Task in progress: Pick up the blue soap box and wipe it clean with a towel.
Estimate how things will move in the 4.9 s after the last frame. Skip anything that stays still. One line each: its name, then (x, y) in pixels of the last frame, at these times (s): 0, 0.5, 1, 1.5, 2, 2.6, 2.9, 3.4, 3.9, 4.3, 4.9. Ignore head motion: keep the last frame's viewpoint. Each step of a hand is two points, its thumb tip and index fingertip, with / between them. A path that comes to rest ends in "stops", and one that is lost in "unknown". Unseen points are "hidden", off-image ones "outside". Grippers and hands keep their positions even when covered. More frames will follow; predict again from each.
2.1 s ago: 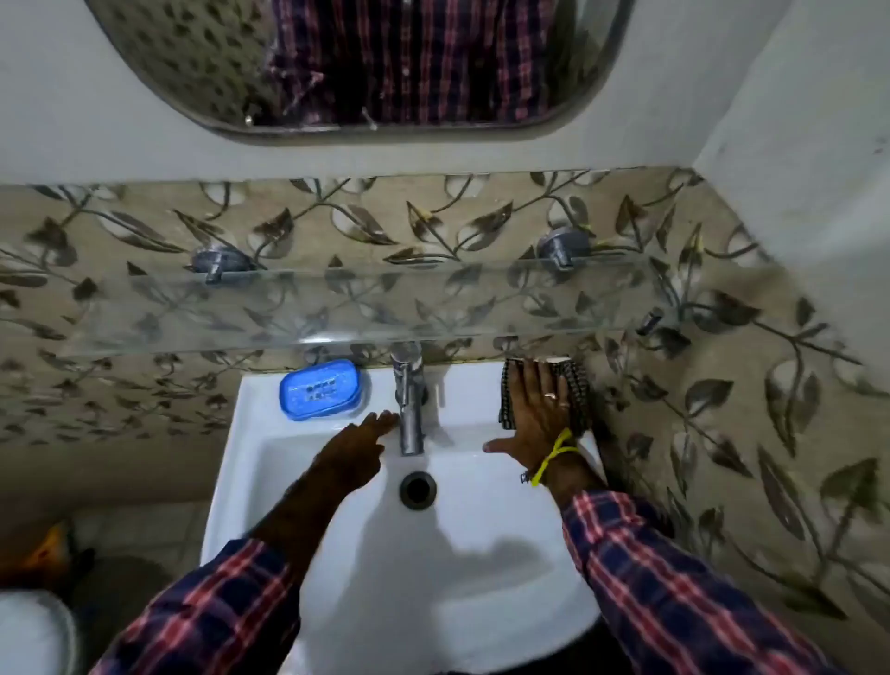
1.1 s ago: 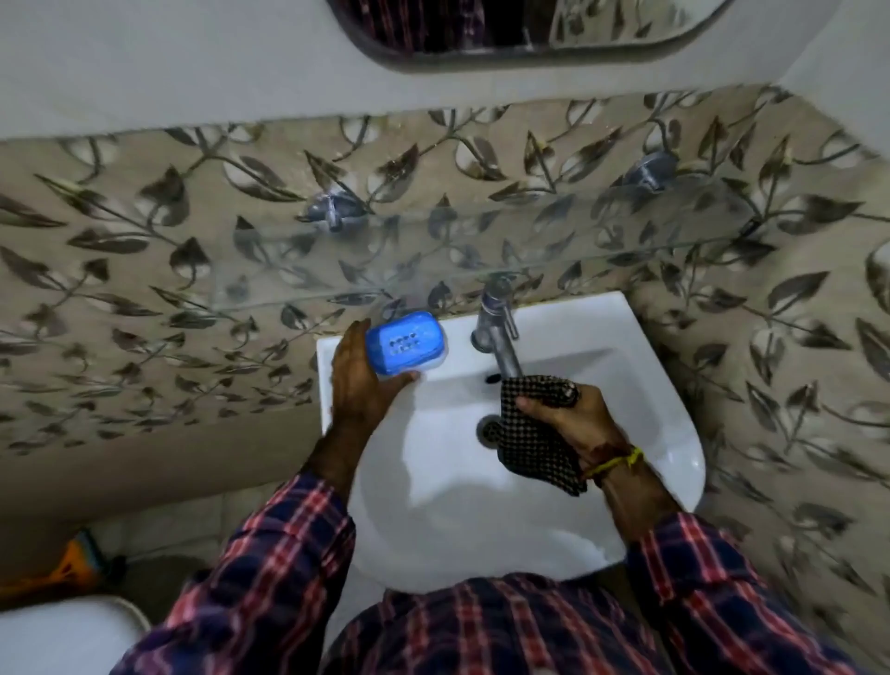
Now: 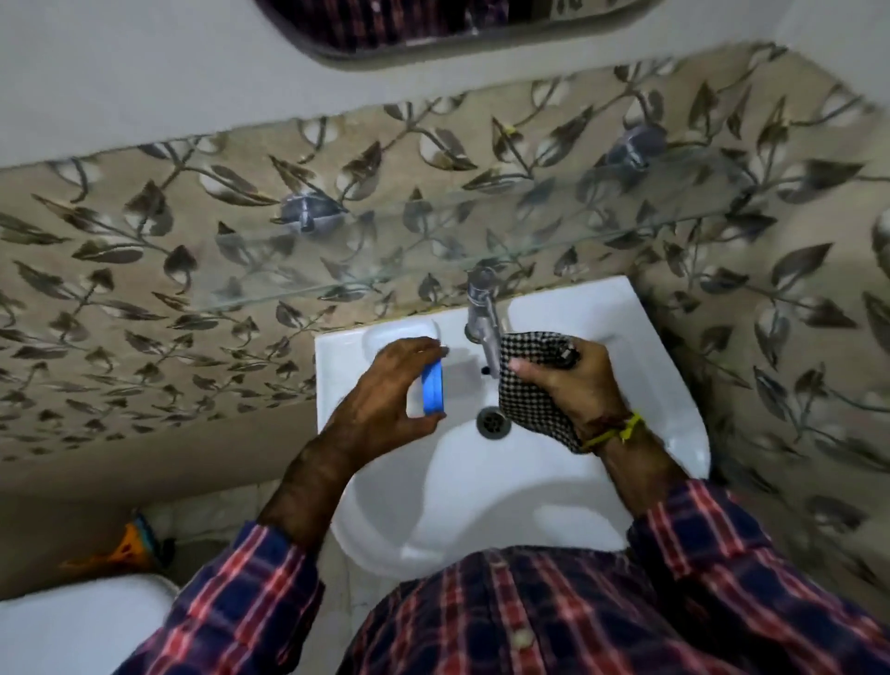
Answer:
blue plastic soap box: (432, 384) (458, 403) (449, 400) (478, 399) (467, 402) (473, 379) (474, 376) (478, 369) (486, 369) (478, 367) (458, 366)
black and white checkered towel: (537, 387) (510, 380) (533, 374) (511, 374) (510, 402) (512, 402) (514, 405) (517, 407) (522, 426) (512, 425) (507, 410)
left hand: (439, 411)/(434, 346) (434, 355)/(463, 356) (412, 361)/(462, 358) (454, 355)/(501, 364) (462, 358)/(505, 364) (458, 331)/(498, 327) (456, 328)/(500, 325) (463, 323)/(496, 319) (464, 323)/(514, 331) (454, 313)/(499, 327) (426, 308)/(479, 338)
right hand: (511, 364)/(517, 347) (494, 379)/(502, 369) (509, 358)/(517, 345) (488, 348)/(499, 343) (478, 356)/(484, 353) (473, 368)/(476, 357) (474, 374)/(475, 363) (482, 382)/(482, 369) (483, 405)/(485, 393) (480, 418)/(481, 408) (473, 393)/(483, 390)

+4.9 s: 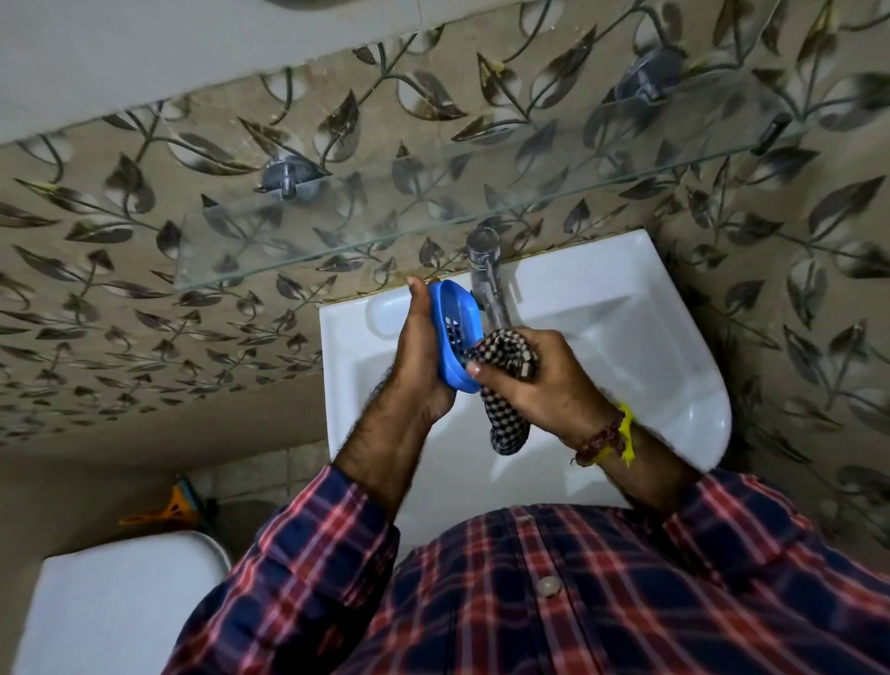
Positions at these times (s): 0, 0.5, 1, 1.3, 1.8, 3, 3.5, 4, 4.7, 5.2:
blue plastic soap box: (458, 335) (463, 340) (485, 336) (472, 323) (470, 355) (462, 346) (462, 342) (451, 336) (467, 331) (452, 325)
black and white checkered towel: (505, 381) (496, 386) (531, 366) (516, 362) (512, 363) (498, 377) (501, 389) (491, 383) (517, 366) (491, 360)
left hand: (420, 276)/(478, 306) (439, 288)/(477, 302) (480, 328)/(474, 291) (460, 301)/(466, 286) (438, 306)/(480, 297) (437, 286)/(492, 297) (430, 279)/(487, 294) (421, 266)/(463, 306) (493, 345)/(474, 285) (425, 292)/(467, 286)
right hand: (469, 364)/(480, 360) (462, 390)/(470, 380) (487, 327)/(484, 325) (484, 326)/(474, 323) (475, 338)/(477, 324) (467, 359)/(467, 347) (463, 378)/(465, 370) (452, 375)/(464, 371) (476, 324)/(466, 327) (459, 349)/(462, 337)

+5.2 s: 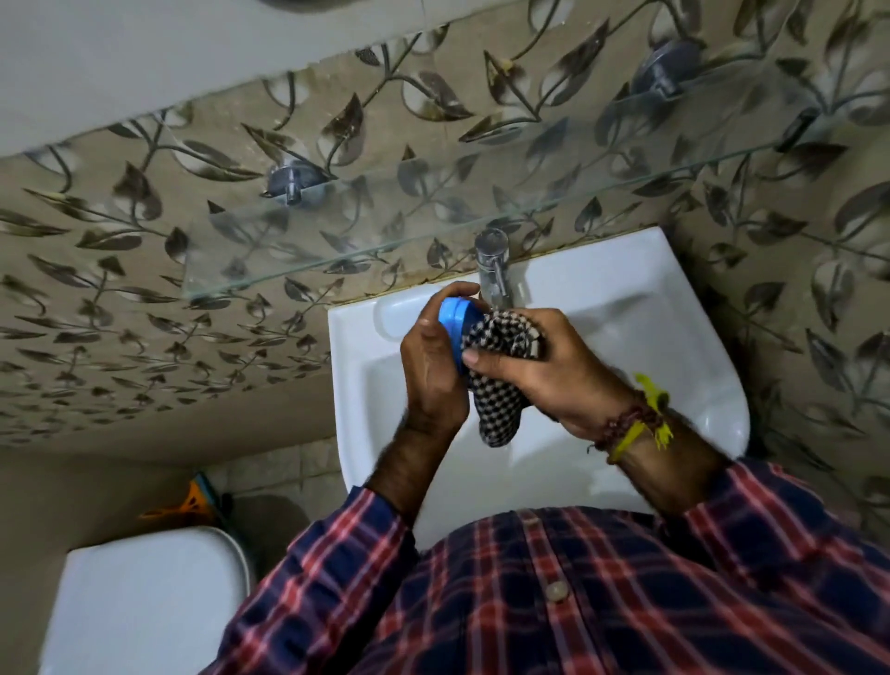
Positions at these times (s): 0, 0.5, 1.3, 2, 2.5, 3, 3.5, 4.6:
blue plastic soap box: (459, 334) (451, 339) (454, 336) (477, 368) (491, 375) (481, 369) (471, 352) (462, 349)
black and white checkered towel: (499, 369) (490, 396) (516, 389) (488, 371) (496, 356) (492, 395) (486, 409) (494, 401)
left hand: (430, 303)/(474, 293) (376, 277)/(469, 302) (385, 296)/(484, 303) (425, 321)/(478, 300) (436, 319)/(495, 305) (432, 319)/(494, 305) (425, 305)/(478, 292) (411, 295)/(471, 286)
right hand: (466, 358)/(470, 345) (463, 399)/(464, 381) (523, 386)/(473, 372) (491, 378)/(460, 327) (502, 358)/(468, 310) (495, 394)/(460, 354) (485, 409)/(451, 378) (490, 399)/(461, 376)

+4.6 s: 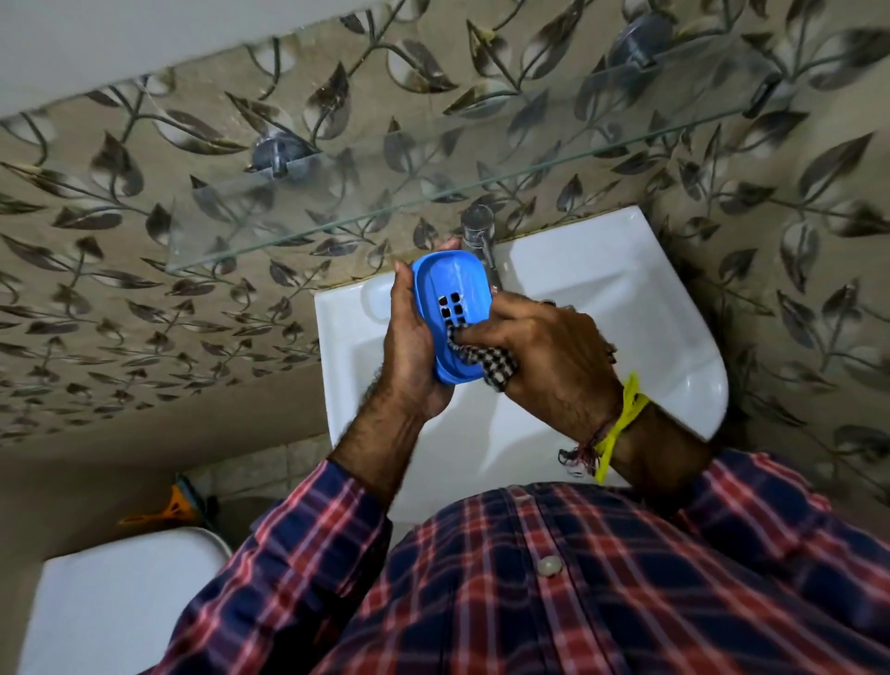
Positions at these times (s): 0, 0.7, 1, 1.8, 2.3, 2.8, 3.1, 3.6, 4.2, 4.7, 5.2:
blue plastic soap box: (453, 316) (452, 321) (456, 329) (449, 324) (456, 322) (457, 324) (452, 324) (452, 317) (470, 319) (448, 297) (444, 303)
black and white checkered towel: (487, 360) (482, 348) (476, 333) (455, 315) (473, 301) (486, 317) (492, 330) (488, 326) (520, 377) (532, 317) (478, 325)
left hand: (402, 262)/(461, 254) (398, 271)/(458, 262) (404, 280)/(461, 264) (407, 274)/(457, 261) (411, 274)/(465, 258) (409, 274)/(456, 259) (398, 273)/(451, 259) (402, 264)/(461, 256) (439, 270)/(482, 259) (400, 250)/(451, 237) (398, 253)/(450, 245)
right hand: (483, 359)/(454, 338) (479, 341)/(455, 316) (482, 332)/(457, 301) (472, 324)/(440, 270) (487, 315)/(465, 262) (499, 325)/(471, 291) (498, 339)/(466, 300) (498, 336)/(466, 294) (487, 367)/(477, 363) (511, 305)/(502, 295) (483, 315)/(455, 307)

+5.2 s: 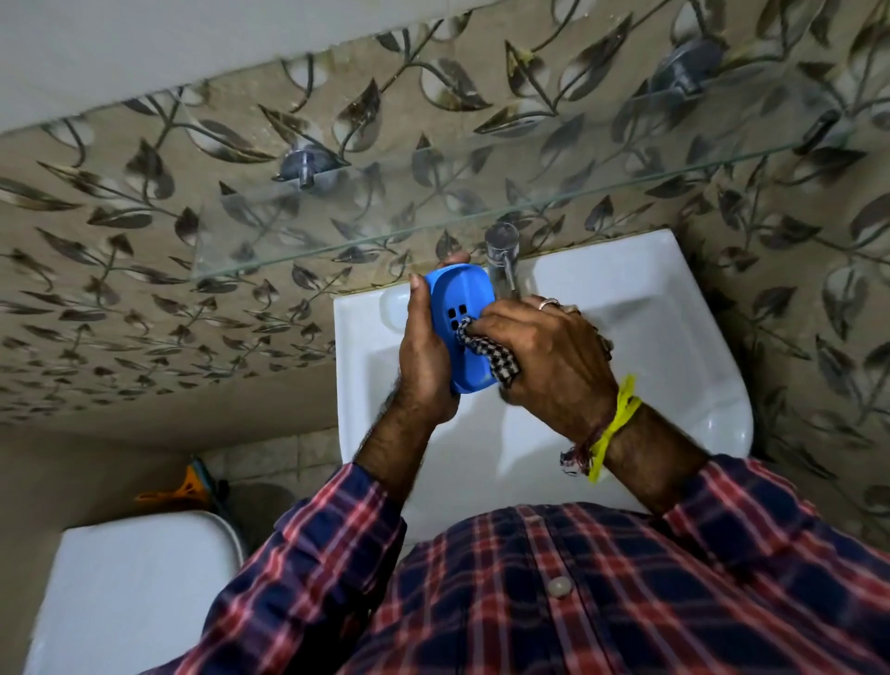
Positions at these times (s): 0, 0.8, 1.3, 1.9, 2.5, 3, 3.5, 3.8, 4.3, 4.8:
blue plastic soap box: (462, 327) (503, 325) (469, 337) (458, 385) (456, 372) (464, 365) (448, 373) (437, 381) (454, 382) (443, 368)
black and white checkered towel: (495, 355) (526, 393) (586, 311) (478, 363) (490, 354) (486, 362) (473, 378) (470, 380) (485, 358) (472, 355)
left hand: (419, 275)/(472, 268) (478, 270)/(512, 269) (481, 317)/(471, 299) (457, 355)/(464, 348) (451, 345)/(447, 325) (460, 352)/(462, 350) (446, 362)/(447, 353) (440, 367)/(432, 361) (451, 366)/(447, 359) (438, 354)/(444, 345)
right hand: (501, 347)/(472, 333) (544, 399)/(500, 401) (580, 306)/(564, 280) (488, 352)/(462, 306) (494, 357)/(477, 298) (488, 343)/(477, 302) (473, 354)/(454, 317) (468, 355)/(451, 324) (489, 326)/(466, 310) (466, 324)/(449, 303)

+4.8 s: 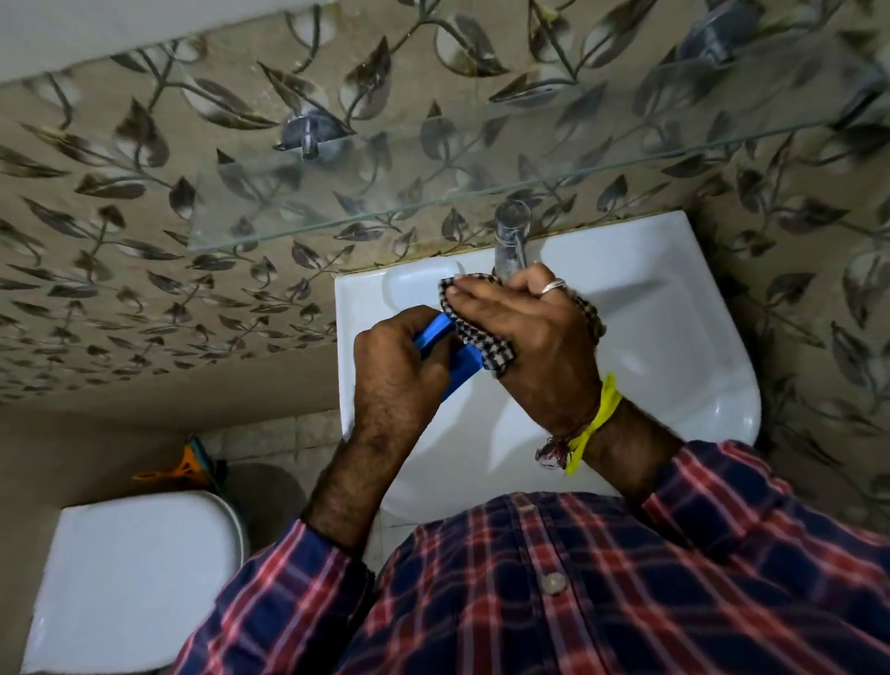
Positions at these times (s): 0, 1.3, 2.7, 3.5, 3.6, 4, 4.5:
blue plastic soap box: (451, 352) (455, 345) (453, 330) (447, 295) (434, 274) (474, 323) (474, 319)
black and white checkered towel: (483, 338) (509, 315) (517, 313) (531, 341) (535, 345) (574, 297) (491, 347)
left hand: (446, 337)/(452, 328) (458, 303)/(446, 314) (446, 304)/(432, 302) (463, 337)/(409, 260) (471, 311)/(399, 238) (442, 300)/(496, 306) (431, 291)/(500, 292)
right hand: (477, 306)/(458, 283) (507, 307)/(486, 260) (514, 325)/(499, 279) (528, 336)/(509, 302) (534, 346)/(510, 315) (561, 285)/(551, 250) (483, 323)/(461, 304)

